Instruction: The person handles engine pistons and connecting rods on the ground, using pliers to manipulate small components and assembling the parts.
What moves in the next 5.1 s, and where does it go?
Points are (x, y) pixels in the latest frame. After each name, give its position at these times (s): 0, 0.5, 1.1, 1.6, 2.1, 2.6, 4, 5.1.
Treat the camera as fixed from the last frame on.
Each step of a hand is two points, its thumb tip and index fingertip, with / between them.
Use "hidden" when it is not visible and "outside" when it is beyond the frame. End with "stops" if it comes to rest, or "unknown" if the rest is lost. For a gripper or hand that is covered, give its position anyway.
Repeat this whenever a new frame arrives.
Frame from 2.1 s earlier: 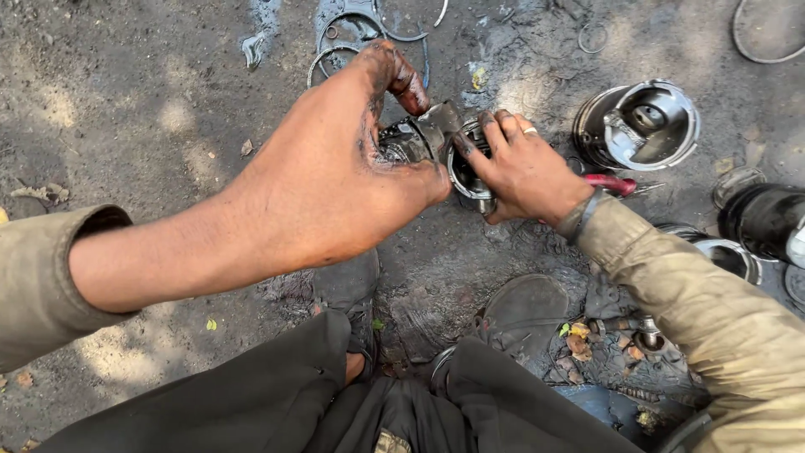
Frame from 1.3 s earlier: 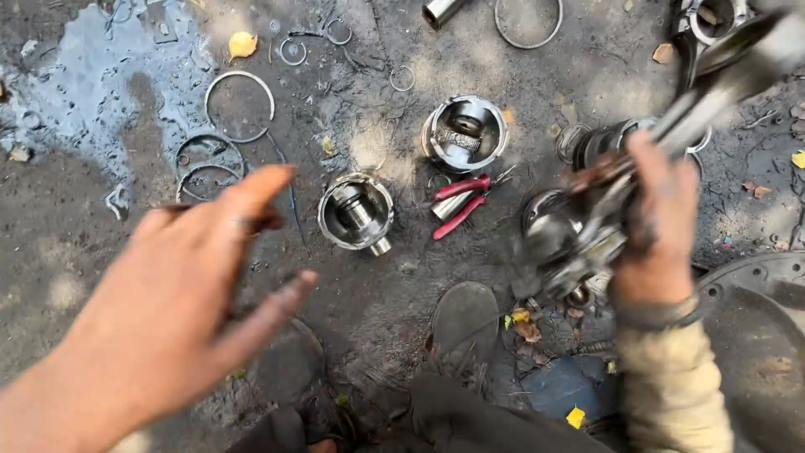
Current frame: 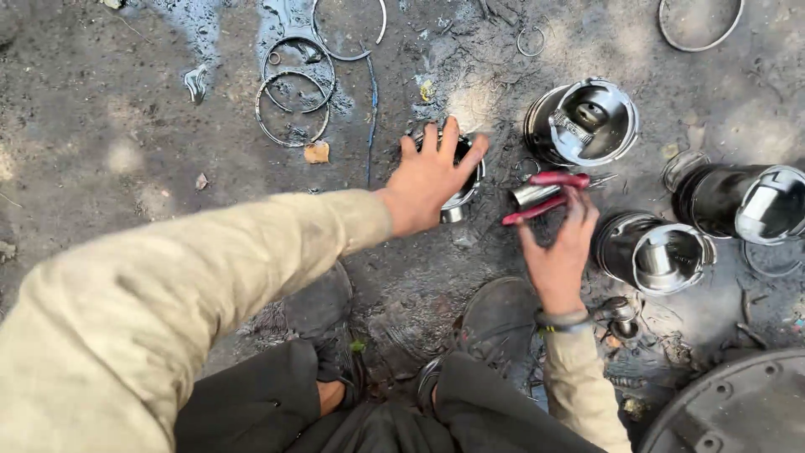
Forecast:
oily engine piston: (450, 172) (453, 140) (451, 119) (450, 126) (434, 135) (444, 137) (440, 146) (451, 138)
red-handled pliers: (553, 194) (533, 198) (626, 223) (702, 167) outside (777, 180) (527, 133) (513, 119)
left hand: (432, 217)/(487, 138) (447, 169)/(477, 77) (449, 131)/(436, 57) (448, 146)/(431, 63) (434, 152)/(419, 72) (435, 163)/(443, 68) (424, 192)/(429, 89) (427, 190)/(429, 90)
right hand: (525, 223)/(568, 184) (527, 234)/(564, 170) (537, 253)/(620, 170) (781, 161)/(773, 77) outside (742, 156)/outside (613, 98)/(584, 88) (561, 78)/(569, 76)

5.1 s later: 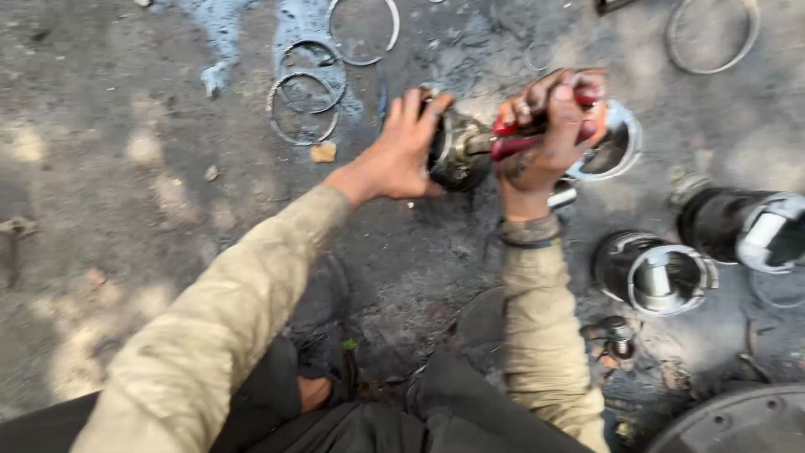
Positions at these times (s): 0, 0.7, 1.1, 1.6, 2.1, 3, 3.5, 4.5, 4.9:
oily engine piston: (458, 148) (455, 155) (453, 146) (457, 150) (456, 153) (461, 151) (453, 146) (444, 150) (418, 147)
red-handled pliers: (522, 132) (526, 142) (514, 131) (714, 141) (580, 136) (530, 141) (589, 144) (558, 229) (564, 247)
left hand: (431, 199)/(440, 100) (442, 198)/(448, 98) (435, 198)/(440, 96) (438, 201)/(448, 102) (442, 203)/(448, 108) (438, 197)/(447, 99) (439, 195)/(447, 97) (421, 197)/(428, 95) (402, 192)/(400, 85)
right hand: (571, 95)/(579, 94) (582, 110)/(589, 98) (571, 130)/(582, 115) (695, 137)/(726, 127) (613, 120)/(624, 105) (611, 115)/(611, 109) (614, 126)/(625, 108) (513, 240)/(565, 193) (523, 256)/(578, 211)

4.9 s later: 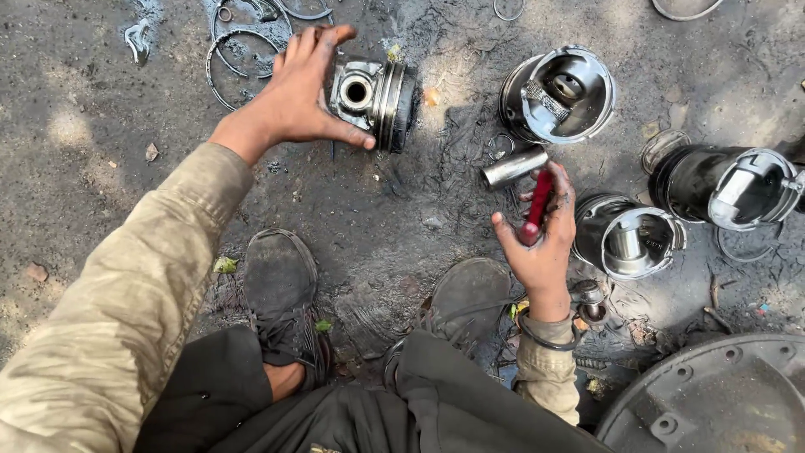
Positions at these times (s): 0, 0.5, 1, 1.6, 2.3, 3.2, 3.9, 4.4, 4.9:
red-handled pliers: (537, 205) (550, 214) (539, 219) (537, 221) (612, 220) (685, 214) (680, 213) (677, 222) (651, 238)
small metal circlip: (498, 147) hidden hidden hidden (508, 178) (559, 175) (563, 174) (553, 177) (543, 175)
left hand: (366, 154)/(354, 31) (490, 153)/(493, 138) (483, 162)/(490, 150) (498, 157)/(499, 150) (520, 132)/(523, 158) (523, 129)/(596, 149) (543, 154)/(594, 164) (537, 169)/(581, 166) (527, 166)/(570, 161)
right hand: (496, 216)/(552, 165) (506, 222)/(568, 177) (498, 227)/(557, 182) (495, 229)/(557, 184) (654, 251)/(748, 175) (762, 310)/outside (761, 307)/outside (789, 309)/outside (767, 339)/(789, 246)

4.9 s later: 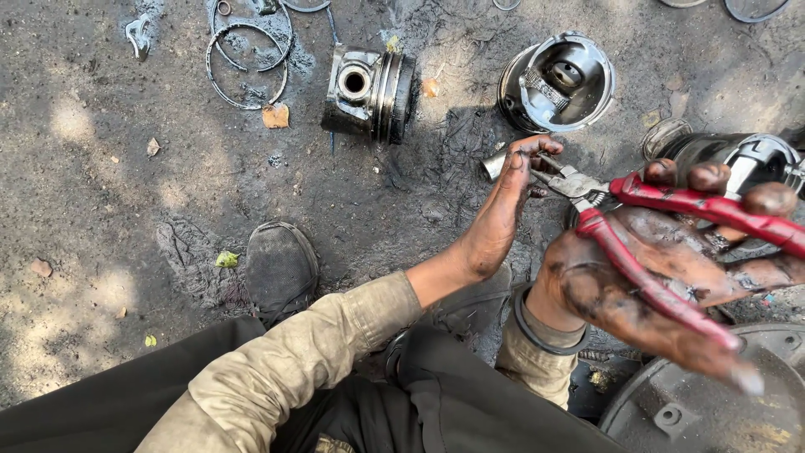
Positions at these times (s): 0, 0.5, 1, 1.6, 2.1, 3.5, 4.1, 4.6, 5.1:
oily engine piston: (370, 94) (370, 94) (370, 94) (368, 116) (369, 111) (386, 108) (383, 117) (381, 111) (384, 117)
red-handled pliers: (635, 224) (639, 217) (546, 88) (335, 43) (338, 30) (336, 70) (349, 75) (335, 64) (338, 81)
left hand: (513, 154)/(558, 147) (536, 175)/(541, 133) (447, 129)/(443, 62) (345, 115)/(339, 124) (353, 106)/(342, 130) (357, 138)/(353, 116) (355, 142)/(350, 117) (351, 142)/(349, 117) (356, 150)/(353, 127)
right hand: (746, 323)/(771, 230) (780, 325)/(793, 222) (667, 79)/(687, 15) (321, 0)/outside (325, 9)/outside (339, 36)/(363, 3) (361, 22)/(388, 5) (320, 3)/outside (318, 36)/(348, 28)

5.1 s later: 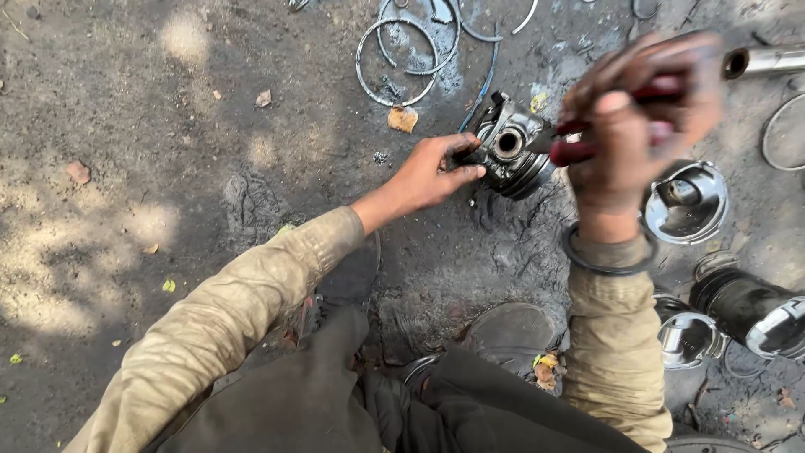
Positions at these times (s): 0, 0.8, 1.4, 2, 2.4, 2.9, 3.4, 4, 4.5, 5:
oily engine piston: (514, 148) (517, 142) (518, 144) (521, 166) (702, 106) (723, 154) (803, 149) (792, 186) stops
red-handled pliers: (582, 136) (579, 120) (640, 165) (674, 369) (679, 389) (649, 379) (652, 385) (638, 366) (600, 332) (614, 335)
oily engine piston: (684, 203) (684, 203) (684, 203) (684, 203) (684, 203) (684, 203) (684, 203) (675, 227) (684, 207) (615, 160)
left hand: (480, 171)/(478, 144) (488, 162)/(482, 130) (492, 161)/(486, 129) (562, 175)/(575, 151) outside (639, 179)/(781, 148) (736, 175)/outside (620, 254)/(720, 199) (625, 233)/(731, 178) (595, 197)/(599, 91)
right hand: (600, 91)/(623, 93) (617, 99)/(645, 84) (712, 160)/(740, 149) (731, 396)/(753, 383) (717, 407)/(735, 392) (685, 390)/(696, 367) (679, 393)/(686, 363) (666, 367)/(676, 340) (615, 335)/(627, 303) (641, 338)/(651, 305)

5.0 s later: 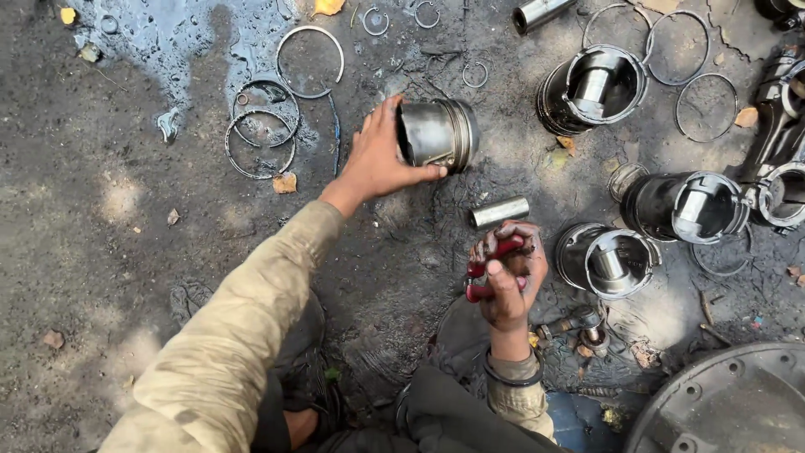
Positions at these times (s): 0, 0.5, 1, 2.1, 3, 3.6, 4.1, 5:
red-handled pliers: (485, 274) (507, 265) (480, 266) stops
oily engine piston: (436, 135) (439, 184) (446, 182) (439, 193) (458, 175) (454, 184) (455, 183) (468, 182)
shiny steel piston pin: (499, 211) (499, 211) (490, 209) (520, 252) (501, 184) (500, 193) (486, 199) (516, 203)
left hand: (439, 170)/(397, 93) (447, 183)/(392, 146) (460, 155)/(394, 139) (456, 237)/(460, 161) (468, 237)/(459, 155) (447, 244)/(457, 162) (441, 249)/(456, 168) (462, 246)/(484, 174)
right hand: (495, 264)/(507, 233) (479, 257)/(518, 205) (484, 231)/(487, 196) (516, 241)/(514, 226) (489, 191)/(499, 165) (486, 206)/(486, 176) (484, 213)/(479, 185) (492, 212)/(501, 186)

